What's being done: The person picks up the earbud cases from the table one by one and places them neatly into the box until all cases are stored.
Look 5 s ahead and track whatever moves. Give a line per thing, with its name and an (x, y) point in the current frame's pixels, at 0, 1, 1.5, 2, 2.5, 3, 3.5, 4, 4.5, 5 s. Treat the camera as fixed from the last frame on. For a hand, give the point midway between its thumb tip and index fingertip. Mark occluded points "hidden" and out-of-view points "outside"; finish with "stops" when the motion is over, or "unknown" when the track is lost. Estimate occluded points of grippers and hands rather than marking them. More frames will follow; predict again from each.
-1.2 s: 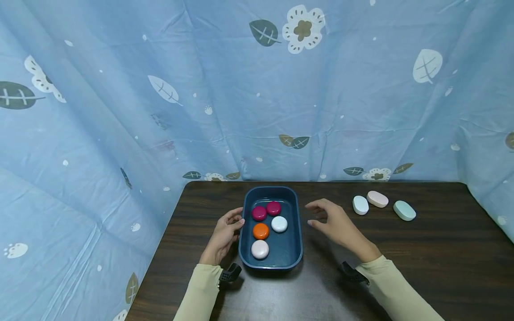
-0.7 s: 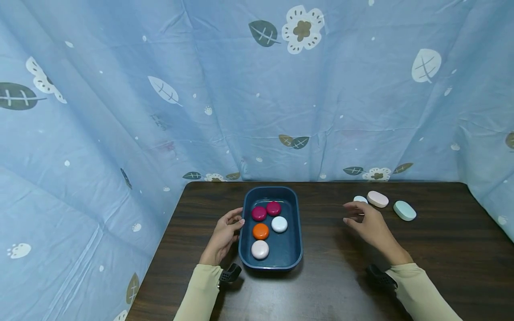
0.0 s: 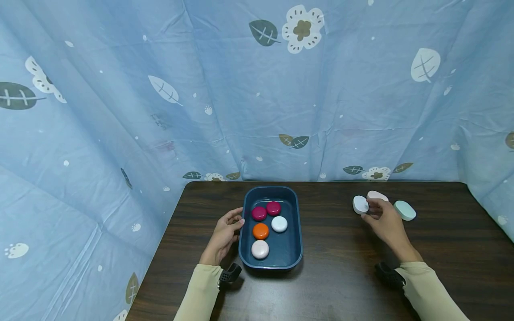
white oblong earbud case: (361, 205) (360, 204) (351, 208) (333, 209) (318, 209) (302, 210) (290, 216) (283, 225) (278, 232) (280, 240)
right hand: (367, 210) (359, 207) (350, 209) (332, 211) (317, 209) (300, 212) (287, 219) (278, 227) (274, 236) (281, 228)

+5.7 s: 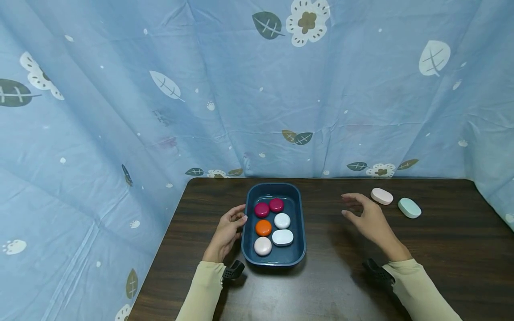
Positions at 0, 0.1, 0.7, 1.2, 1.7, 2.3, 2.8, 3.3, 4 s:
pink oblong earbud case: (382, 196) (382, 196) (382, 196) (382, 195) (382, 195) (376, 197) (358, 201) (334, 206) (304, 214)
right hand: (344, 205) (351, 205) (380, 204) (389, 200) (388, 198) (376, 197) (359, 202) (334, 207) (303, 218)

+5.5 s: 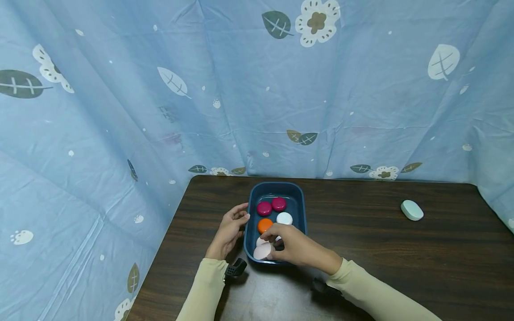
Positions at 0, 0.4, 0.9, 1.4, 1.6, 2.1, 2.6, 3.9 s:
pink oblong earbud case: (263, 251) (276, 251) stops
mint green earbud case: (412, 210) (412, 210) (412, 210) (412, 210) (412, 210) (412, 210) (413, 209) (395, 210)
right hand: (263, 251) (275, 244) (327, 222) (375, 215) (388, 213) (407, 210) (418, 209) (396, 209)

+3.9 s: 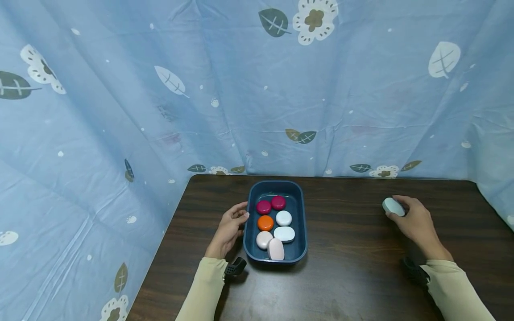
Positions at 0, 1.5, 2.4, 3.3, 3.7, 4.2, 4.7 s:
mint green earbud case: (394, 208) (302, 219) (286, 229) (290, 248) stops
right hand: (394, 207) (298, 221) (280, 231) (287, 240) (314, 226) (354, 225) (380, 229)

